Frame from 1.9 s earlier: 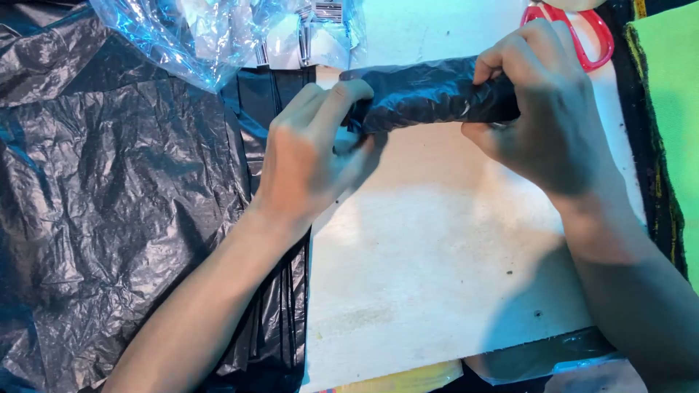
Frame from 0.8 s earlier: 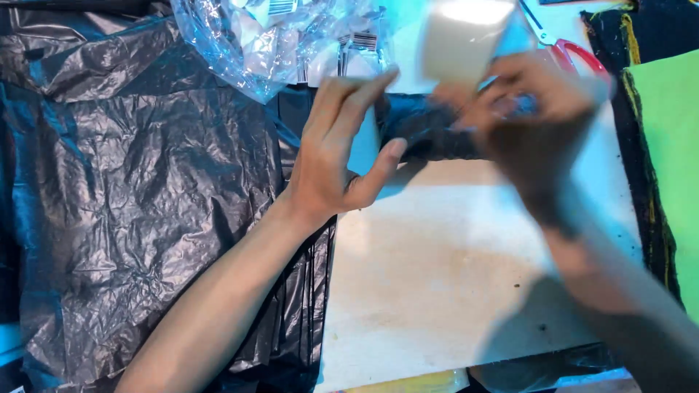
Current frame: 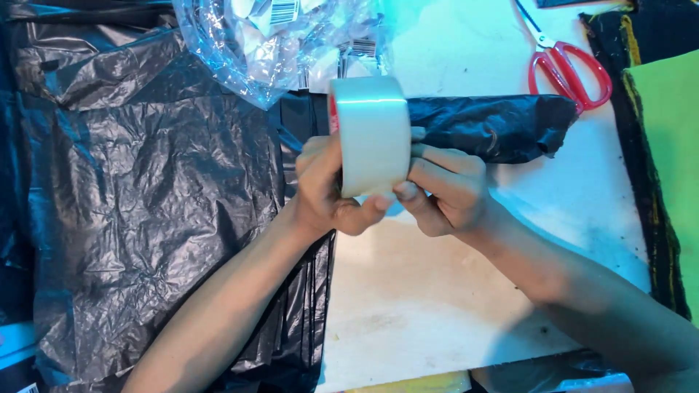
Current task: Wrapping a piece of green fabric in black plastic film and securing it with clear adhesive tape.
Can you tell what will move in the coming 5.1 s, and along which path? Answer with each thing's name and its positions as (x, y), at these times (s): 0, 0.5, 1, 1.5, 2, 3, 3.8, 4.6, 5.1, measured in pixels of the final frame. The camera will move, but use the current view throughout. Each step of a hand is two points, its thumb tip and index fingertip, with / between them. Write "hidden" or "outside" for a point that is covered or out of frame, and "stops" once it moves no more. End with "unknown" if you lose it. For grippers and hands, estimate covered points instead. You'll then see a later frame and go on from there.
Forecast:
roll of clear adhesive tape: (370, 135) (378, 136) (390, 140) (393, 147) (388, 150) stops
left hand: (388, 202)/(373, 137) (435, 219)/(384, 166) (425, 197)/(395, 166) (428, 192)/(407, 164) (421, 204)/(414, 161) (432, 196)/(407, 171) (420, 183)/(402, 172) (436, 176)/(416, 171) (418, 184)/(415, 172)
right hand: (400, 189)/(390, 190) (424, 168)/(419, 203) (432, 176)/(412, 208) (437, 188)/(409, 201) (431, 198)/(407, 213) (447, 189)/(411, 202) (450, 189)/(411, 195) (437, 205)/(406, 208) (434, 198)/(419, 213)

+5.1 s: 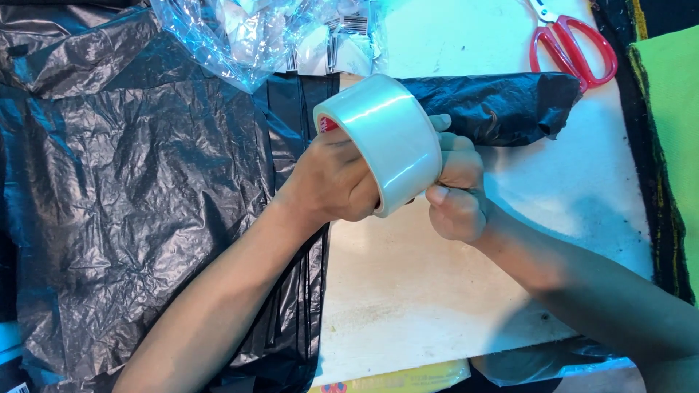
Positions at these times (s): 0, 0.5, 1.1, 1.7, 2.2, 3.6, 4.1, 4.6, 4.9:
roll of clear adhesive tape: (378, 143) (378, 145) (378, 147) (375, 148) (376, 150) (379, 151) (379, 157) stops
left hand: (410, 173)/(407, 160) (405, 176)/(415, 160) (397, 160)/(396, 168) (396, 169)/(391, 171) (391, 177)/(383, 179) (391, 181)/(384, 178) (380, 185)/(371, 180) (325, 180)/(321, 177) (335, 187)/(328, 183)
right hand: (427, 188)/(412, 203) (432, 190)/(419, 196) (428, 195)/(419, 206) (435, 191)/(399, 194) (418, 197)/(430, 204) (423, 211)/(413, 205) (422, 209)/(421, 208) (428, 211)/(418, 203) (420, 199)/(418, 203)

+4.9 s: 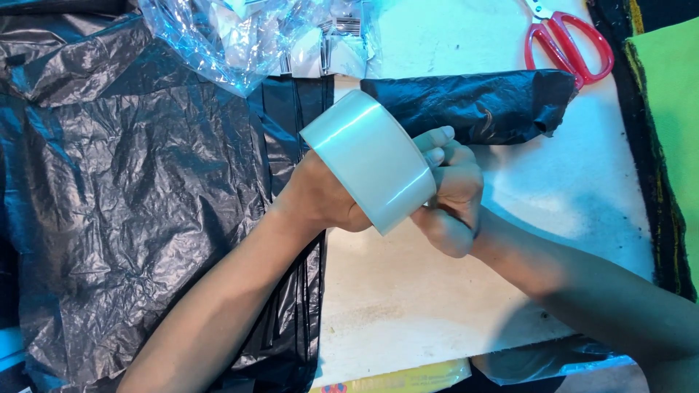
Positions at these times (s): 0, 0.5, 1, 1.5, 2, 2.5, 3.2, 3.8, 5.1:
roll of clear adhesive tape: (369, 160) (369, 163) (374, 161) (374, 169) (367, 165) (311, 120) (319, 115) (301, 99) (335, 114)
left hand: (331, 190)/(324, 185) (333, 193)/(325, 186) (330, 204)/(320, 195) (327, 188)/(315, 177) (388, 187)/(361, 165) (379, 137)/(348, 131) (348, 129)/(351, 128) (341, 109)/(330, 103) (303, 118)/(283, 99)
right hand: (411, 201)/(410, 205) (417, 207)/(411, 205) (422, 202)/(415, 205) (428, 215)/(393, 206) (420, 210)/(391, 209) (387, 142)/(393, 123) (385, 113)/(382, 118) (368, 140)/(368, 88) (373, 161)/(378, 125)

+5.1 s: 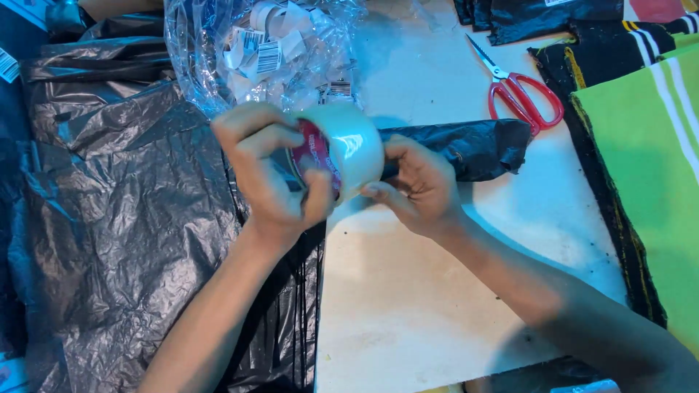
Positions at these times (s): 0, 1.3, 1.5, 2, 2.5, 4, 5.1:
roll of clear adhesive tape: (334, 152) (340, 176) (339, 176) stops
left hand: (309, 155)/(294, 140) (306, 204)/(327, 204) (307, 197)/(322, 203) (311, 192)/(320, 202) (319, 192)/(323, 203) (310, 175)/(316, 202) (309, 168)/(316, 200)
right hand: (367, 190)/(370, 161) (371, 205)/(359, 193) (370, 207)/(356, 194) (377, 199)/(358, 195) (374, 204)/(359, 199) (366, 205)/(345, 199) (367, 201)/(341, 197)

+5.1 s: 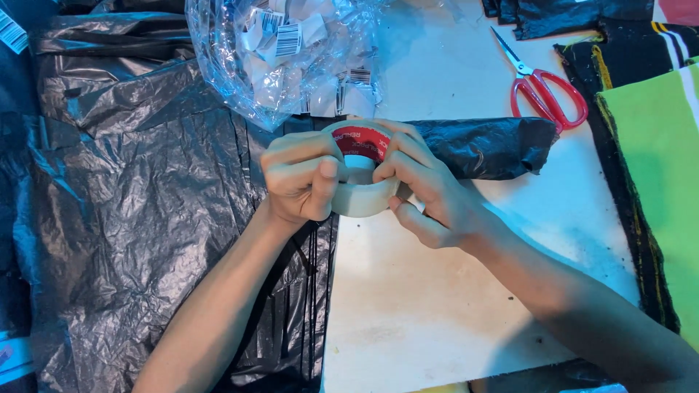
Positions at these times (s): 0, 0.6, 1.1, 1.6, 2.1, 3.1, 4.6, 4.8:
left hand: (337, 156)/(338, 191) (334, 155)/(334, 193) (335, 156)/(333, 191) (335, 153)/(334, 191) (334, 147)/(332, 188) (330, 142)/(326, 189) (326, 136)/(334, 187) (322, 136)/(333, 187)

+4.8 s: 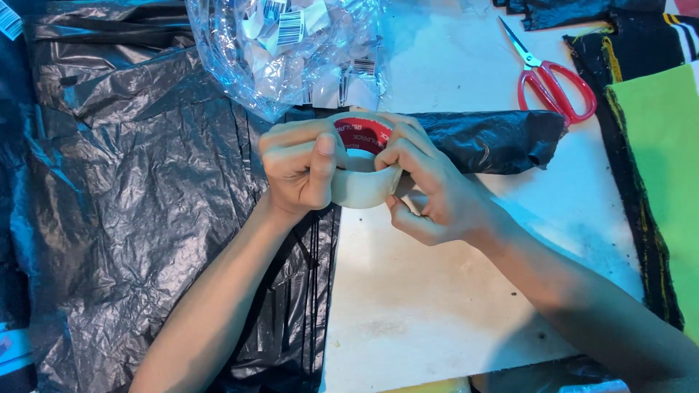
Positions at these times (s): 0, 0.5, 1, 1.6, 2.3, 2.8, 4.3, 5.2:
roll of clear adhesive tape: (360, 159) (361, 158) (359, 159) (362, 159) (360, 155) (335, 130) (352, 137) (344, 130)
left hand: (325, 128)/(335, 180) (328, 128)/(337, 179) (326, 128)/(337, 179) (325, 124)/(339, 176) (316, 138)/(345, 174) (323, 155)/(336, 163) (369, 206)/(354, 189) (356, 205)/(348, 183)
right hand: (387, 193)/(370, 179) (390, 196)/(366, 178) (388, 198)/(362, 176) (396, 183)/(374, 171) (386, 189)/(376, 128) (387, 153)/(395, 140) (402, 148)/(415, 143) (399, 146)/(404, 137)

